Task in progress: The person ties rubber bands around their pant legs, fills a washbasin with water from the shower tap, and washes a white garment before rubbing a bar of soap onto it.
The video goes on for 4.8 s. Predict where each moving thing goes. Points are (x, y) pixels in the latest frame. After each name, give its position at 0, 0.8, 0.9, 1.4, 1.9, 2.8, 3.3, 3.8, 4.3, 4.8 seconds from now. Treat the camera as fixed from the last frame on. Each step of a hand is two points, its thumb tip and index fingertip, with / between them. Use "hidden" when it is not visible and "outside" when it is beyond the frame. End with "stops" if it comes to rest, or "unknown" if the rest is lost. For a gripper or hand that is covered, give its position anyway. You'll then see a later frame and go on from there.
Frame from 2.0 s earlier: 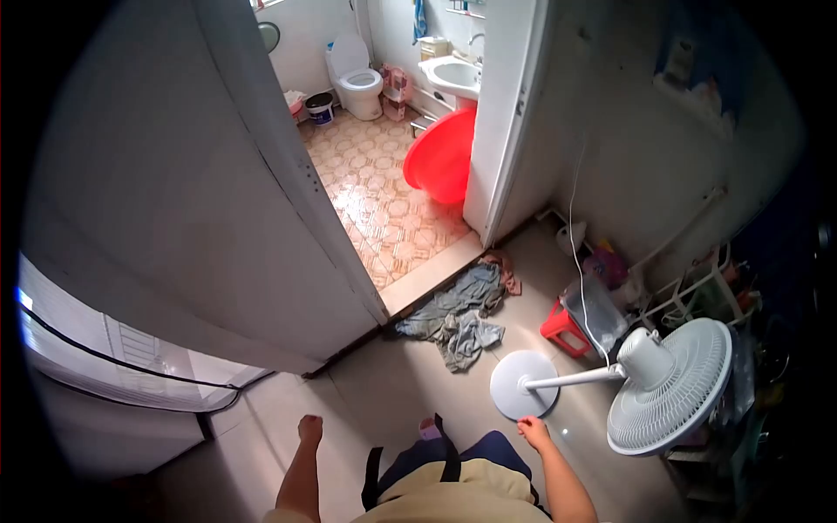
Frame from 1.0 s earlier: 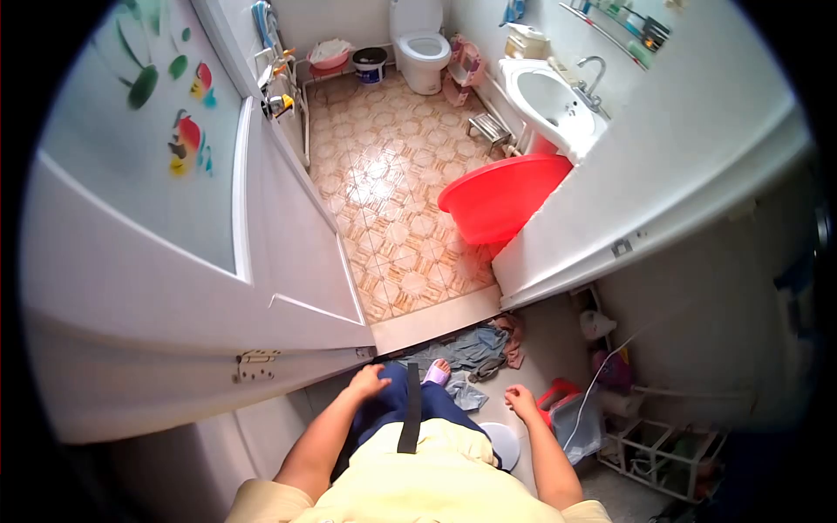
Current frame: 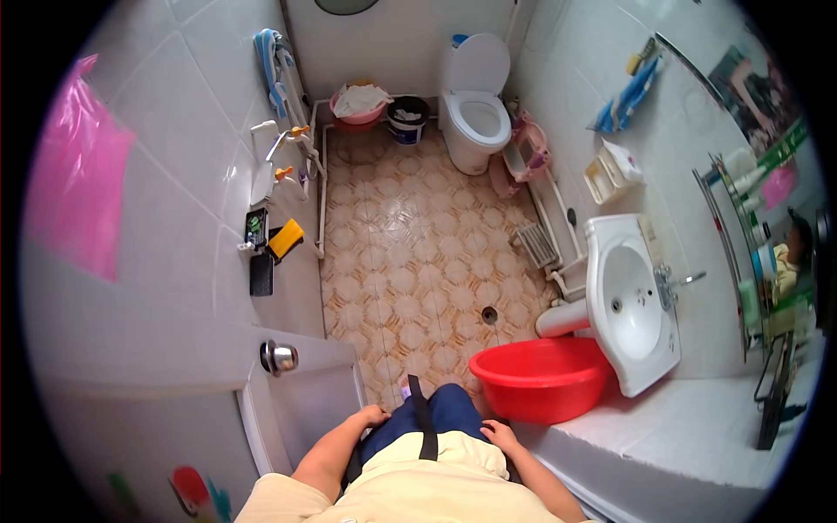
thin dark rubber band: hidden hidden hidden hidden hidden (249, 227) (286, 169) (312, 173) (256, 231) (256, 211)
brown rubber band: hidden hidden hidden hidden hidden hidden (275, 162) (305, 165) (262, 221) (250, 209)
left hand: (393, 416)/(387, 415) (375, 242)/(369, 248) (377, 224)/(371, 229) (386, 169)/(380, 183) (312, 203)/(316, 207) (247, 222)/(251, 227) (278, 166)/(279, 169) (305, 167)/(307, 172) (249, 228)/(252, 229) (261, 208)/(262, 213)
right hand: (482, 427)/(484, 420) (471, 228)/(474, 231) (468, 219)/(470, 222) (461, 162)/(463, 165) (434, 134)/(434, 135) (421, 127)/(423, 128) (403, 118)/(408, 119) (373, 115)/(377, 119) (403, 135)/(407, 138) (368, 156)/(372, 162)

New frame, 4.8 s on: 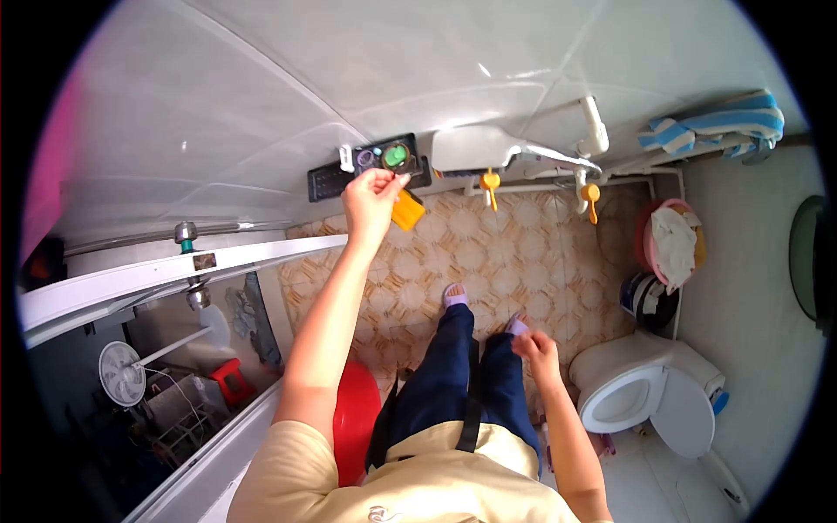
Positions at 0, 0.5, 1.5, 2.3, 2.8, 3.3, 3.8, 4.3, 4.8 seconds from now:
thin dark rubber band: (396, 170) (500, 317) (515, 394) (534, 372) (546, 356) (518, 386) (512, 353) (506, 333) hidden
left hand: (403, 177)/(396, 181) (499, 328)/(497, 325) (521, 378)/(513, 390) (546, 331)/(526, 346) (568, 379)/(563, 372) (533, 382)/(523, 380) (521, 352)/(512, 351) (503, 339)/(501, 336) (488, 418)/(485, 420)
right hand: (524, 336)/(517, 338) (515, 315)/(512, 310) (537, 393)/(530, 400) (556, 366)/(552, 365) (571, 368)/(571, 367) (537, 401)/(537, 397) (534, 367)/(528, 361) (527, 354)/(526, 348) (512, 381)/(511, 387)

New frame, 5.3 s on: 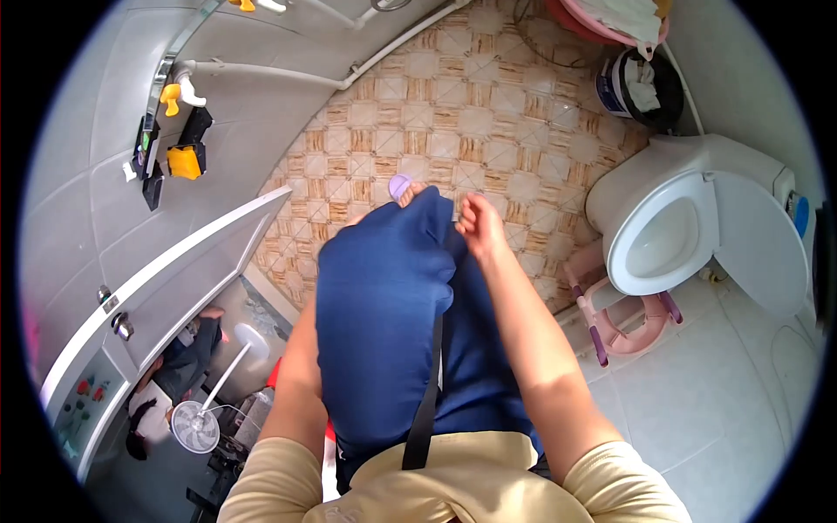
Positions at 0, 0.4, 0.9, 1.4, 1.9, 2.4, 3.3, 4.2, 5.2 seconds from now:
brown rubber band: hidden hidden hidden hidden hidden hidden (139, 150) (195, 198) (328, 239)
left hand: (383, 224)/(384, 231) (388, 244)/(386, 245) (388, 276)/(388, 275) (366, 283)/(374, 282) (381, 335)/(385, 343) (320, 262)/(317, 257) (290, 247)/(292, 245) (192, 221)/(203, 207) (322, 219)/(320, 232)
right hand: (468, 195)/(468, 205) (459, 253)/(462, 250) (418, 269)/(421, 268) (426, 290)/(427, 293) (432, 327)/(433, 333) (432, 212)/(431, 212) (141, 148)/(142, 147) (190, 189)/(193, 188) (326, 223)/(326, 236)

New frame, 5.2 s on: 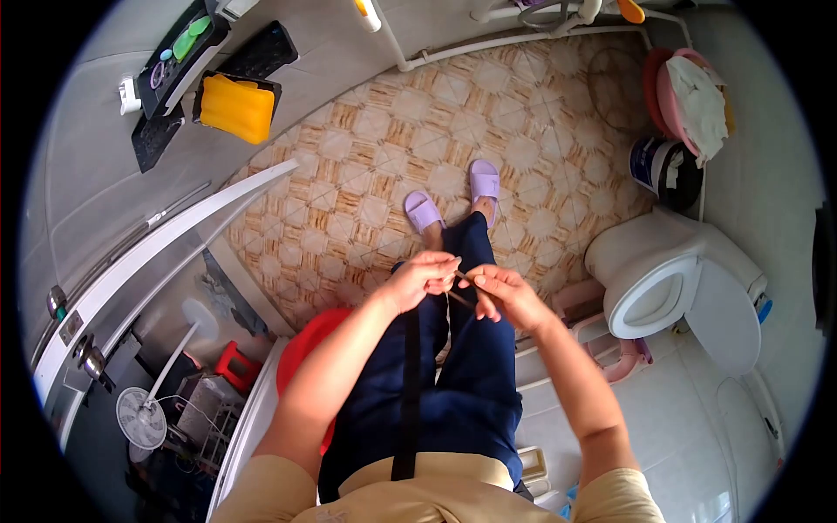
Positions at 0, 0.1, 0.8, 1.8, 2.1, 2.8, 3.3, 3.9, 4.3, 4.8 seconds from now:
brown rubber band: (462, 288) (465, 280) hidden hidden hidden (510, 261) (510, 261) (510, 261) hidden hidden
left hand: (454, 260)/(447, 274) (465, 256)/(456, 270) (469, 235)/(462, 235) (487, 253)/(480, 262) (469, 258)/(464, 253) (453, 269)/(456, 271) (461, 328)/(459, 331) (457, 382)/(453, 385) (387, 315)/(387, 311) (306, 341)/(308, 341)
right hand: (480, 275)/(468, 287) (480, 274)/(470, 281) (502, 266)/(506, 268) (534, 267)/(533, 276) (523, 276)/(521, 270) (521, 297)/(515, 301) (524, 351)/(516, 356) (509, 414)/(509, 420) (535, 364)/(541, 356) (569, 331)/(571, 328)

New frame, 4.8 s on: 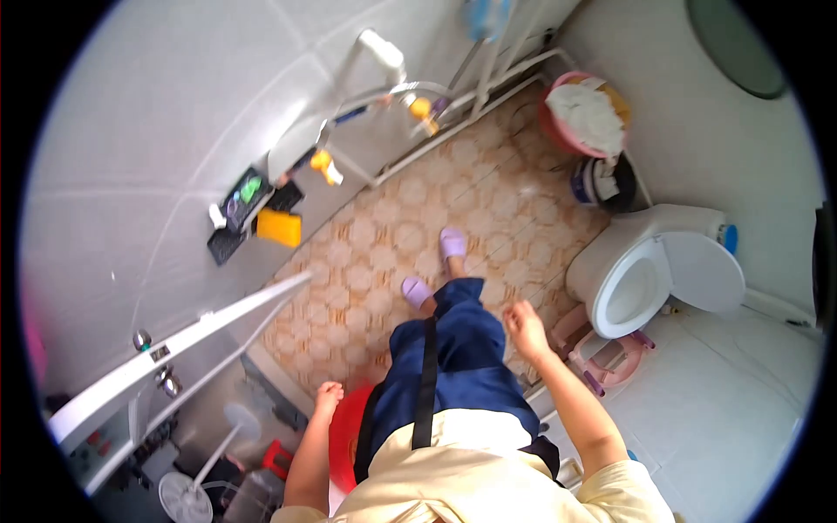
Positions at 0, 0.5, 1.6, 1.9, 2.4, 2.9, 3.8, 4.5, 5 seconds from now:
green plastic washbasin: (735, 46) (735, 46) (733, 40) (715, 28) (591, 191) (428, 246) (450, 205) (455, 195) (455, 195)
left hand: (339, 385)/(340, 386) (382, 299)/(383, 299) (526, 227)/(525, 227) (549, 227)/(545, 224) (564, 229)/(548, 241) (433, 291)/(421, 289) (447, 230)/(445, 236) (465, 301)/(464, 303) (468, 310)/(465, 311)
right hand: (507, 317)/(509, 315) (655, 223)/(652, 223) unknown

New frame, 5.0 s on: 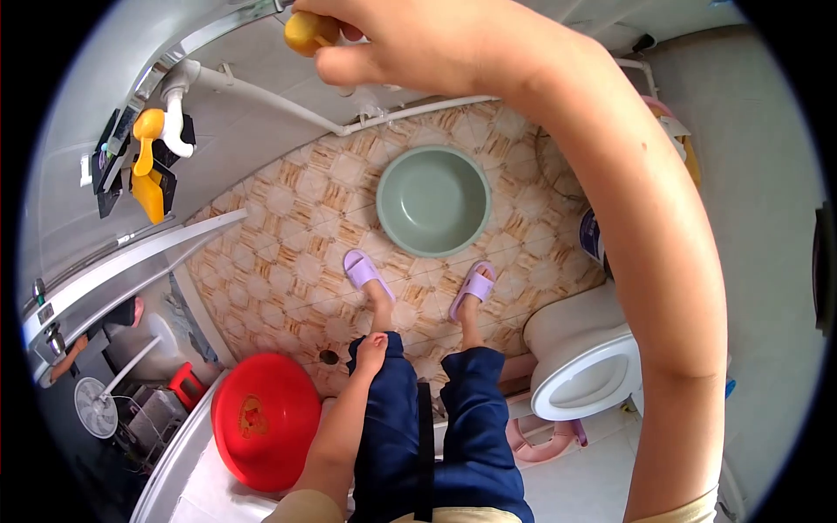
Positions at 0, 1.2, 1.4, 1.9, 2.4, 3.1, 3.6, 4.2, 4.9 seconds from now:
small folding stool: hidden (428, 418) (428, 418) (447, 401) (449, 369) (454, 289) (442, 329) hidden hidden
left hand: (385, 339)/(383, 337) (277, 331)/(279, 320) (293, 354)/(296, 344) (434, 305)/(435, 297) (449, 277)/(450, 268) (442, 298)/(448, 283) (431, 312)/(434, 297) (425, 312)/(422, 302) (395, 349)/(400, 348)
right hand: (346, 53)/(354, 41) (462, 435)/(456, 438) (454, 433)/(449, 434) (426, 408)/(423, 410) (482, 315)/(484, 311) (499, 284)/(503, 278) (483, 308)/(487, 307) (443, 317)/(451, 312) (465, 330)/(475, 326)

